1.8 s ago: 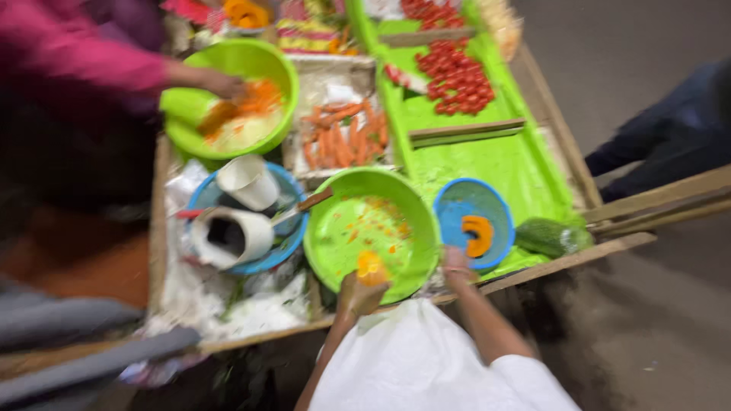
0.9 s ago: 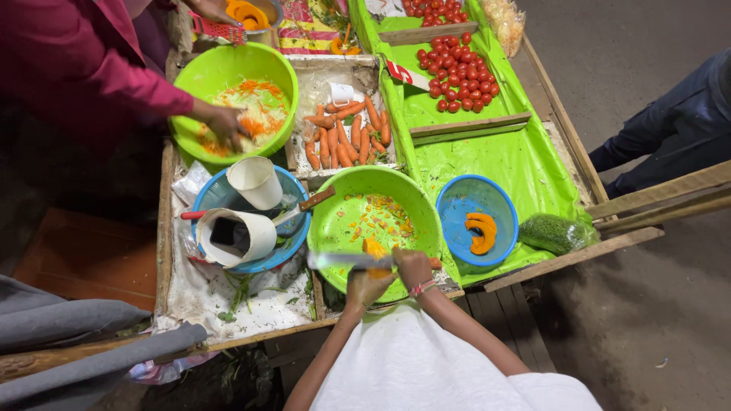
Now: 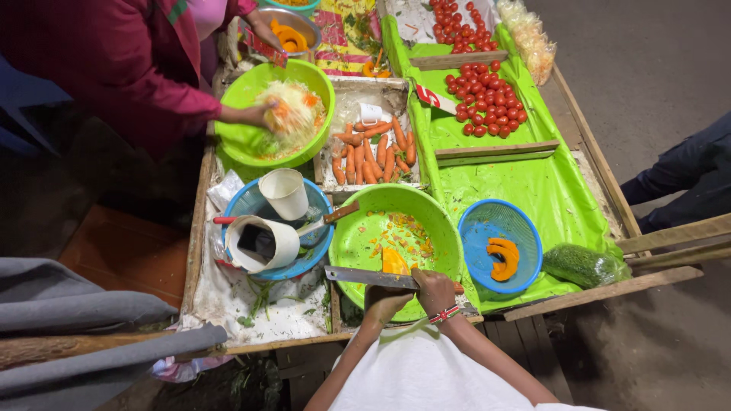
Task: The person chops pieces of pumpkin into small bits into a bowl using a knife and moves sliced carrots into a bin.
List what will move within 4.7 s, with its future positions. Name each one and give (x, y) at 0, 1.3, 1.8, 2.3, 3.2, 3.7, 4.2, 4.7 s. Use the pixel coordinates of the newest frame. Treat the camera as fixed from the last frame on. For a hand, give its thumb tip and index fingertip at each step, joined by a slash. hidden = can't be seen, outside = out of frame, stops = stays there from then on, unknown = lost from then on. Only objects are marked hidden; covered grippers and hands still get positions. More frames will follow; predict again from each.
large knife with orange-brown handle: (386, 280) (402, 243) (373, 266) (462, 256) (371, 263) (414, 263) (447, 263) (385, 288)
large pumpkin wedge: (394, 264) (373, 259) (369, 253) (363, 264) (367, 246) (352, 265) (367, 261) (390, 256)
left hand: (414, 314)/(407, 306) (398, 281)/(392, 269) (399, 277)/(391, 264) (393, 278)/(380, 276) (401, 271)/(392, 257) (386, 272)/(373, 269) (395, 277)/(384, 269) (413, 294)/(409, 282)
right hand: (418, 282)/(417, 279) (431, 264)/(432, 267) (404, 271)/(400, 257) (465, 275)/(462, 271) (405, 263)/(401, 255) (459, 245)/(457, 244) (447, 279)/(448, 277) (419, 269)/(417, 261)

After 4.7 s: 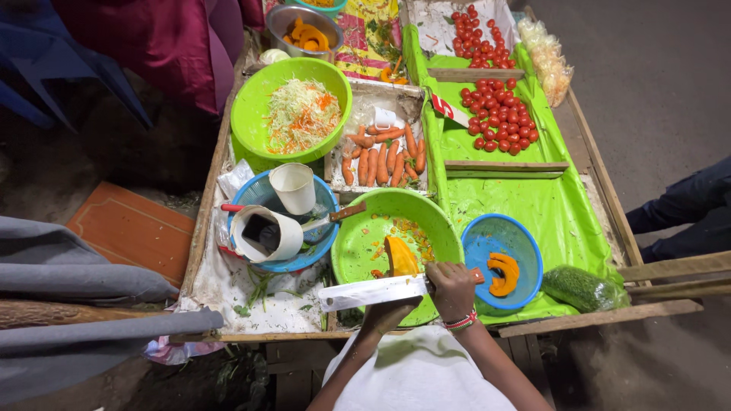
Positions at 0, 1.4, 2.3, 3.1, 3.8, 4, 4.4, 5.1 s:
large knife with orange-brown handle: (394, 289) (403, 282) (439, 232) (445, 224) (445, 225) (429, 240) (395, 288) (417, 265)
large pumpkin wedge: (401, 259) (413, 274) (400, 270) (391, 267) (417, 263) (418, 269) (405, 301) (403, 284)
left hand: (420, 299)/(417, 287) (427, 306)/(421, 287) (421, 293)/(414, 283) (373, 259)/(393, 250) (401, 296)/(401, 285) (405, 306)/(387, 257) (419, 325)/(423, 292) (424, 297)/(415, 284)
right hand: (429, 274)/(429, 266) (438, 270)/(435, 263) (440, 271)/(456, 263) (423, 284)/(436, 263) (426, 288)/(440, 272) (429, 290)/(438, 273) (429, 313)/(412, 280) (451, 273)/(452, 267)

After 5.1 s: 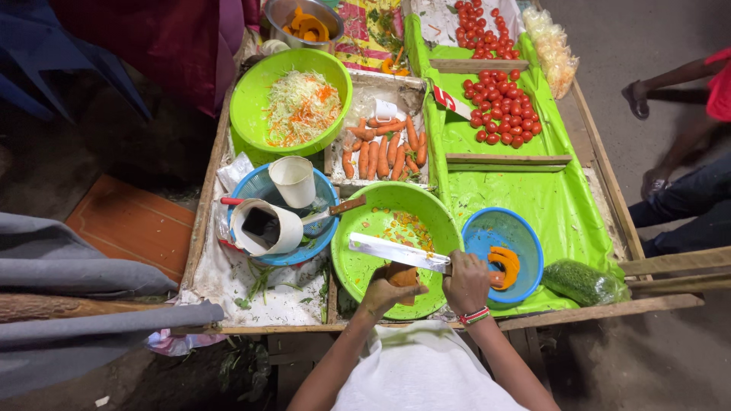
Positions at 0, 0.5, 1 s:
large knife with orange-brown handle: (417, 258) (402, 283) (463, 234)
left hand: (423, 291)/(414, 277) (426, 300)/(419, 283) (416, 306)/(403, 294)
right hand: (451, 267)/(451, 260) (435, 274)/(433, 267) (481, 258)/(480, 256)

